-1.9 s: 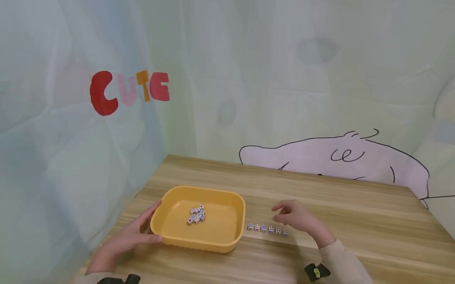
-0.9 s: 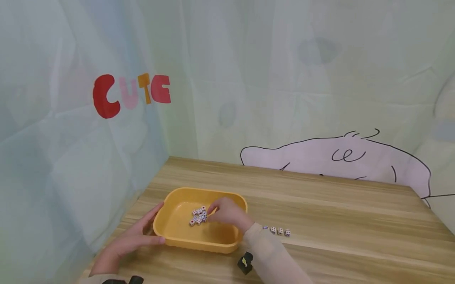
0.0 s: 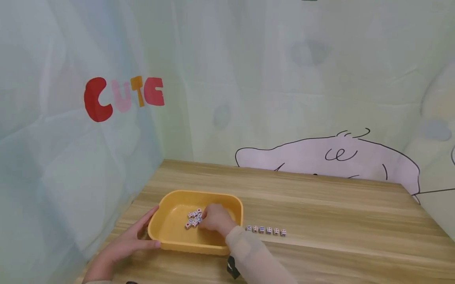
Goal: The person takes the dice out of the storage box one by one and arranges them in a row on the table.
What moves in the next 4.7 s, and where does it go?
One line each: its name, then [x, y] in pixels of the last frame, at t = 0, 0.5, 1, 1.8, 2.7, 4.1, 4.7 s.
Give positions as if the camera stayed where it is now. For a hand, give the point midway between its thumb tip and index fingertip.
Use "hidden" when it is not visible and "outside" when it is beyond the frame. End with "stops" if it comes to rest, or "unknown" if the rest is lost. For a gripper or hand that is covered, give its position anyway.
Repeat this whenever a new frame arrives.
small white die: hidden [203, 217] [222, 210] [283, 220] [291, 232] hidden [290, 233]
right hand: [195, 223] [196, 221] [215, 212] [272, 222] [281, 233] [211, 210] [187, 222]

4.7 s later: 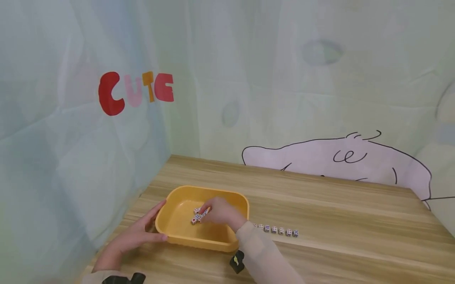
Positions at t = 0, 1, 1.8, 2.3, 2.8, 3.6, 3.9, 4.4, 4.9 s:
small white die: hidden [202, 218] [209, 217] [239, 208] [283, 215] [303, 232] stops
right hand: [194, 218] [195, 218] [203, 218] [231, 210] [272, 217] [292, 233] [292, 234] [292, 228] [261, 206]

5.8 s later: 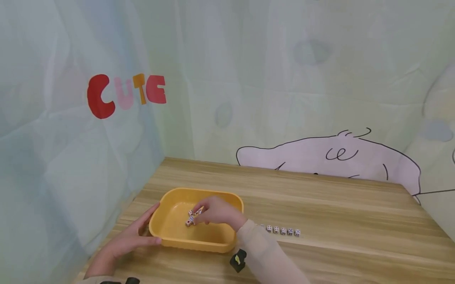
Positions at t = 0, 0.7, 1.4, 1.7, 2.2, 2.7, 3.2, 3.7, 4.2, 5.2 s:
small white die: [195, 221] [195, 221] [195, 221] [195, 221] [198, 218] [235, 209] [290, 216] [306, 230] [305, 232] [305, 234]
right hand: [186, 217] [188, 221] [190, 222] [189, 223] [193, 220] [226, 211] [278, 217] [295, 230] [295, 233] [286, 219]

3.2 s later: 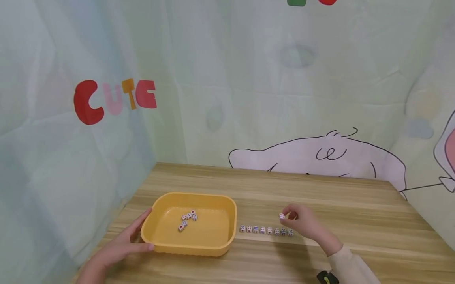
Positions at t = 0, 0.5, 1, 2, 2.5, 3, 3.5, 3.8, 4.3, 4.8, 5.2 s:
small white die: [282, 216] [298, 230] [298, 232] stops
small white die: [195, 217] [195, 217] [195, 217] [195, 217] [195, 217] [195, 217] [195, 217] [195, 217] [194, 218] [194, 216] [211, 207]
right hand: [271, 218] [288, 231] [288, 234] [279, 220] [227, 207] [185, 211] [181, 211] [185, 214] [187, 219] [188, 217] [203, 208]

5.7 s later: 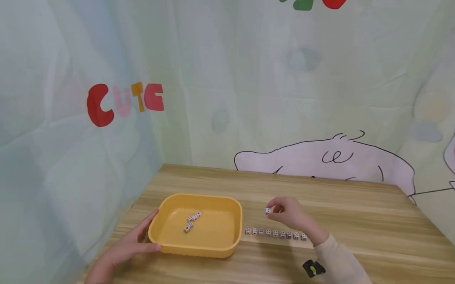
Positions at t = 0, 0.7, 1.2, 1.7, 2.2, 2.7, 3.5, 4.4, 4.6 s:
small white die: [268, 211] [313, 229] [312, 235] stops
right hand: [258, 211] [301, 231] [301, 237] [301, 236] [271, 212] [215, 211] [179, 221] [184, 229] [184, 230]

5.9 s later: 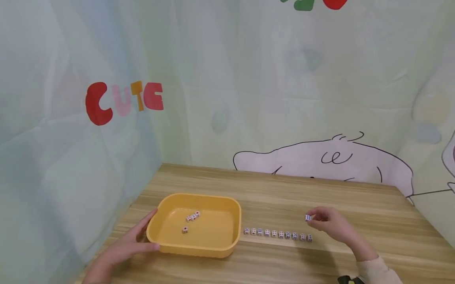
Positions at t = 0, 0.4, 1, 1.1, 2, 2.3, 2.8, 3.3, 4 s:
small white die: [309, 218] [319, 228] [317, 236] stops
right hand: [296, 218] [308, 228] [307, 238] [307, 238] [282, 215] [251, 211] [199, 217] [178, 223] [179, 232]

